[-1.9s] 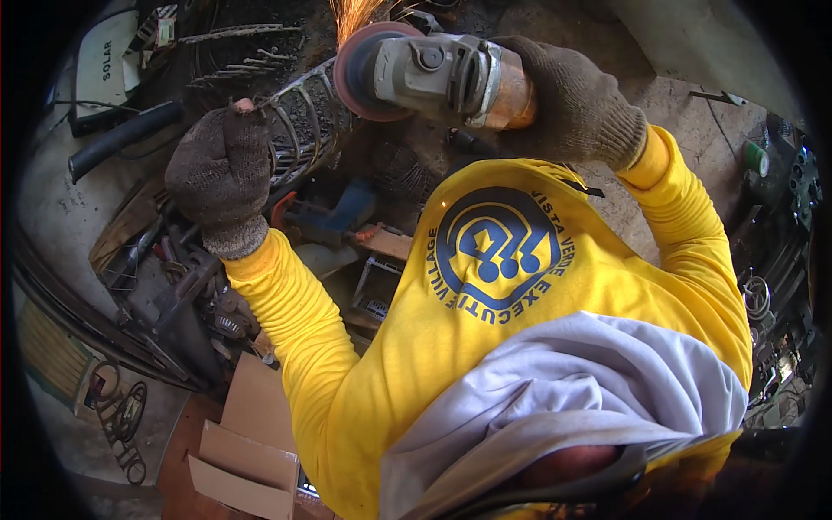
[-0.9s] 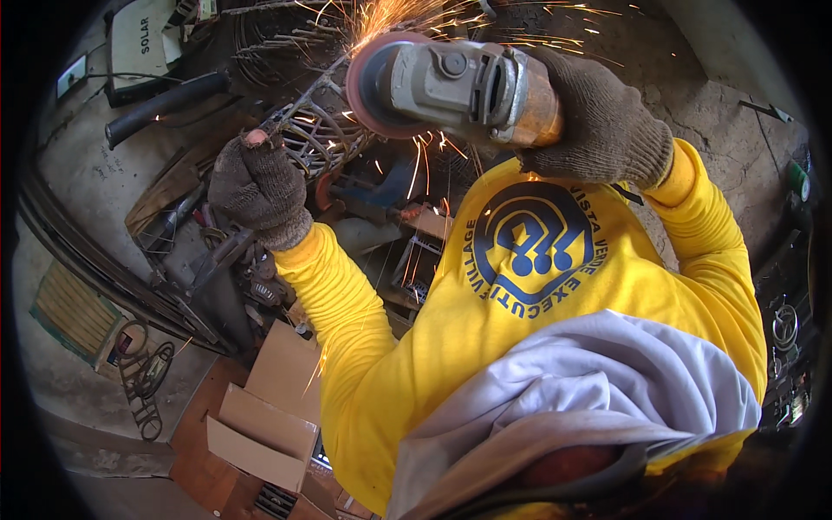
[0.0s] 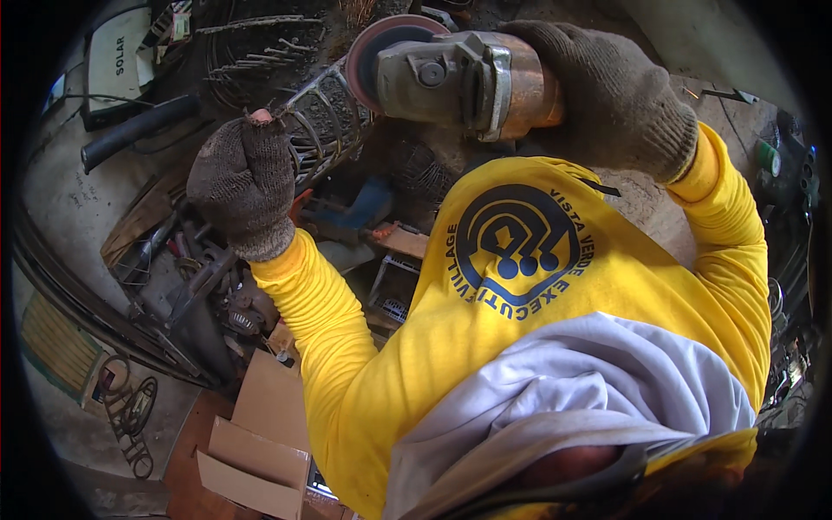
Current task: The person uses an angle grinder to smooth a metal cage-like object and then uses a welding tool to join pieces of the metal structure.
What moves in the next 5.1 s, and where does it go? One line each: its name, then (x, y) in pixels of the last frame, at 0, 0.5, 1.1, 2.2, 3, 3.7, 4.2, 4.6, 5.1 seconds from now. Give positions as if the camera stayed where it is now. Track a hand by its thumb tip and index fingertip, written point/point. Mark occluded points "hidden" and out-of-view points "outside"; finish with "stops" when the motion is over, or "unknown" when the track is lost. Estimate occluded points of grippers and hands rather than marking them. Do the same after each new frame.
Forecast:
orange angle grinder: (504, 87) (488, 90) (490, 94) (527, 60) (501, 105) (470, 131) (476, 120) (485, 120) (485, 134)
curved metal rod cage: (325, 122) (309, 140) (309, 142) (294, 127) (294, 144) (297, 123) (297, 122) (298, 112) (298, 122)
left hand: (260, 108)/(256, 127) (247, 127)/(246, 144) (237, 139)/(242, 159) (184, 184)/(205, 181) (209, 202)/(229, 196) (254, 199)/(268, 201) (260, 211)/(282, 194) (261, 211)/(283, 191) (286, 186)/(291, 184)
right hand: (535, 127)/(504, 37) (514, 158)/(481, 57) (520, 170)/(483, 60) (545, 134)/(542, 38) (521, 180)/(494, 69) (511, 198)/(465, 90) (525, 182)/(458, 97) (533, 181)/(462, 109) (533, 204)/(470, 113)

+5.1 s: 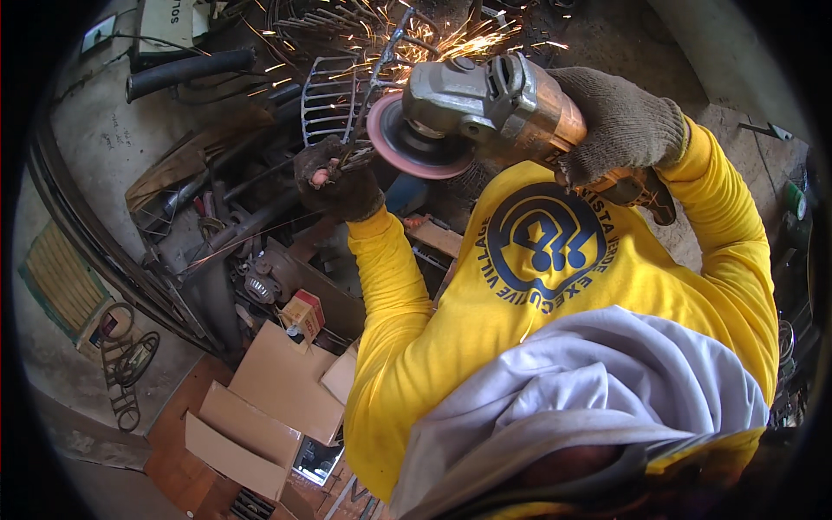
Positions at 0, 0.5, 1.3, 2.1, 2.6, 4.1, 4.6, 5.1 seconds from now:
orange angle grinder: (536, 120) (536, 112) (527, 107) (560, 95) (572, 98) (585, 89) (582, 89) (556, 99)
curved metal rod cage: (354, 88) (353, 84) (344, 78) (378, 68) (397, 62) (419, 62) (396, 62) (360, 63)
left hand: (332, 145)/(336, 147) (321, 144)/(327, 147) (322, 132)/(300, 131) (311, 79)/(314, 93) (338, 51)/(329, 73) (393, 33)/(366, 54) (330, 46)/(322, 50) (262, 79)/(270, 87)
right hand: (575, 190)/(522, 100) (567, 176)/(520, 89) (550, 174)/(518, 73) (577, 145)/(566, 59) (586, 143)/(581, 59) (619, 115)/(590, 31) (591, 137)/(574, 49) (577, 148)/(558, 68)

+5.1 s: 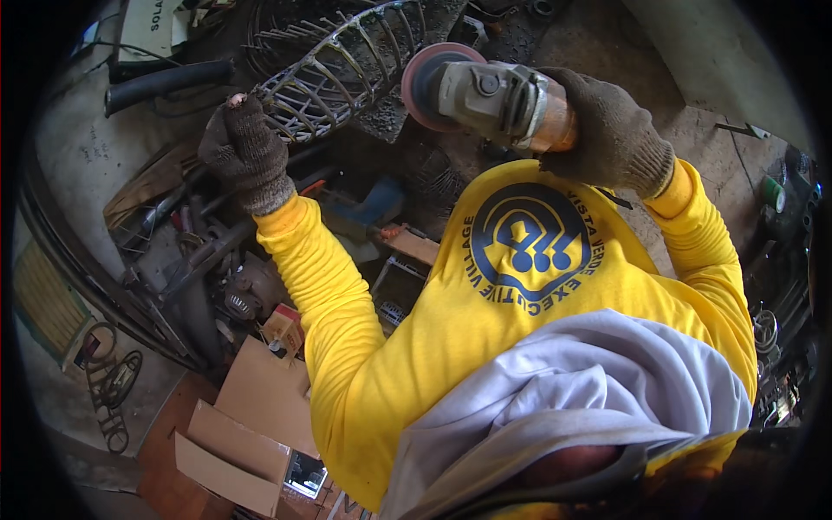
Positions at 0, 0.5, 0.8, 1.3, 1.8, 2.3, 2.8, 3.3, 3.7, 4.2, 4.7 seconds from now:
orange angle grinder: (534, 112) (515, 107) (514, 103) (541, 91) (591, 70) (610, 66) (478, 21) (430, 9) (421, 22) (428, 34) outside
curved metal rod cage: (338, 78) (326, 92) (324, 82) (313, 90) (344, 49) (309, 153) (309, 153) (309, 153) (309, 153) (309, 153) (336, 134)
left hand: (241, 95)/(248, 103) (227, 107)/(238, 108) (234, 108)/(239, 110) (236, 125)/(222, 125) (268, 22)/(263, 22) (239, 98)/(224, 103) (548, 93)/(519, 67) (515, 89)/(501, 72) (505, 62)/(485, 72) (485, 86)/(457, 87) (306, 89)/(273, 106)
right hand: (554, 160)/(536, 81) (531, 162)/(517, 78) (527, 159)/(511, 72) (544, 153)/(532, 70) (577, 124)/(589, 60) (591, 107)/(605, 47) outside outside outside outside outside

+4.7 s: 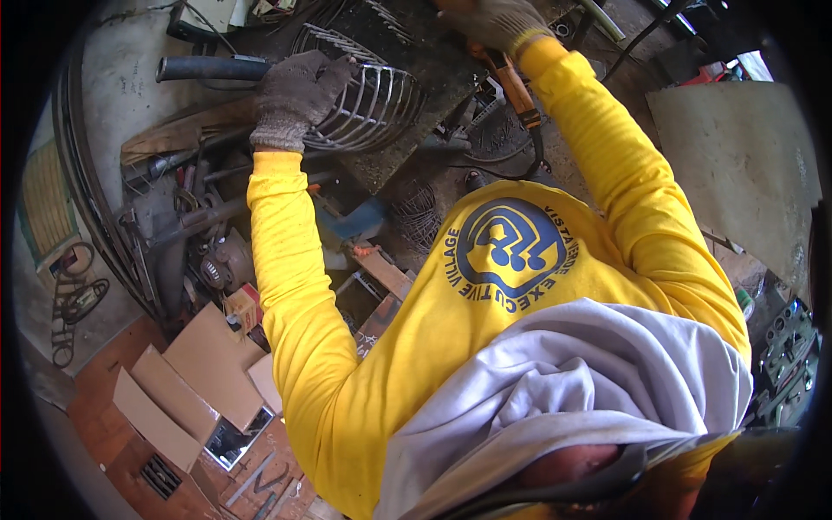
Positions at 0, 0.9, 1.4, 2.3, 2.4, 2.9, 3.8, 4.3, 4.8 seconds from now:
curved metal rod cage: (358, 107) (371, 152) (365, 176) (369, 213) (368, 212) (367, 211) (366, 210) (383, 198) (403, 185)
left hand: (340, 73)/(307, 82) (297, 159)/(280, 145) (268, 202)/(285, 192) (284, 234)/(296, 229) (282, 235)/(295, 229) (279, 232)/(297, 226) (303, 215)/(296, 210) (311, 221)/(296, 209) (313, 198)/(318, 185)
right hand: (443, 15)/outside (570, 6)/(581, 0) (562, 16)/(550, 5) (565, 29)/(563, 33) (569, 37)/(566, 35) (580, 49)/(569, 32) (560, 28)/(566, 23) (558, 38)/(571, 27) outside/(698, 13)

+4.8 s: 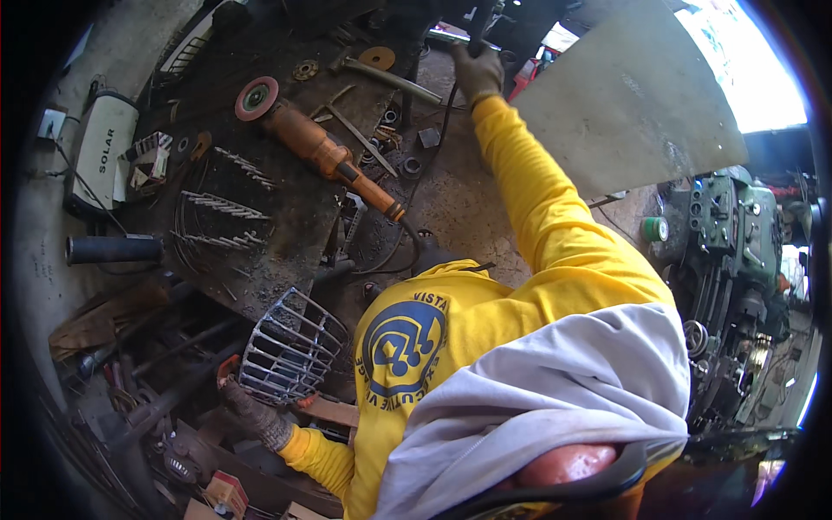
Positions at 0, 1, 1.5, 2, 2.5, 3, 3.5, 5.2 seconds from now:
curved metal rod cage: (291, 347) (312, 317) (351, 281) (357, 274) (361, 272) (361, 272) (362, 266) (373, 254)
welding electrode holder: (482, 29) (487, 53) (427, 151) (398, 183) (396, 181) (400, 170) (390, 195) (431, 143)
left hand: (229, 381)/(228, 368) (269, 357)/(253, 340) (288, 298)/(293, 293) (296, 294)/(304, 288) (308, 294)/(301, 285) (309, 290)/(305, 282) (310, 291)/(303, 276) (315, 275)/(302, 259)
right hand: (452, 43)/(479, 45) (487, 75)/(482, 68) (449, 207)/(452, 175) (419, 224)/(423, 183) (417, 215)/(417, 170) (421, 213)/(421, 167) (421, 236)/(409, 191) (458, 192)/(444, 174)

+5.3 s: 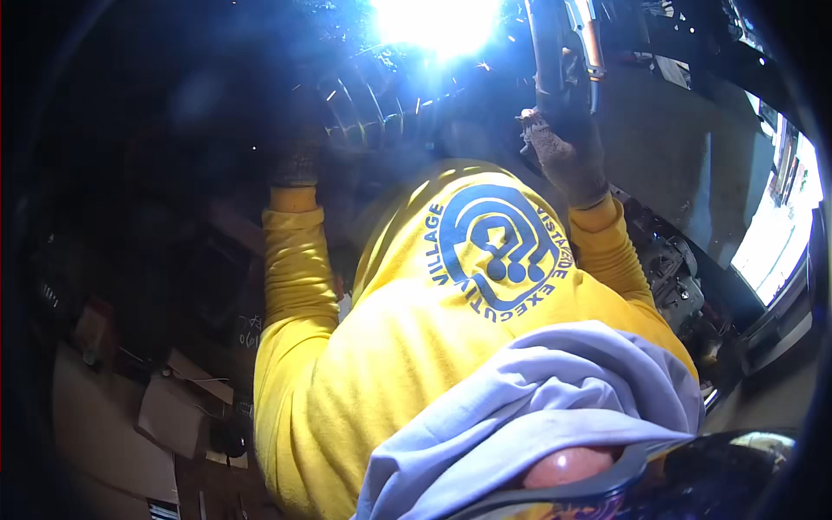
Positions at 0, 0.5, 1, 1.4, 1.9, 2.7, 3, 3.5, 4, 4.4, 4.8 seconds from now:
welding electrode holder: (549, 55) (535, 77) (518, 81) (510, 84) (502, 82) (505, 83) (506, 84) (493, 84) (487, 83) (548, 69) (624, 77)
right hand: (535, 116)/(536, 91) (508, 140)/(526, 92) (490, 156)/(513, 118) (496, 154)/(507, 119) (489, 154)/(506, 93) (488, 152)/(497, 107) (484, 153)/(502, 103) (477, 156)/(495, 115) (476, 156)/(490, 116) (499, 133)/(522, 89) (563, 114)/(583, 89)

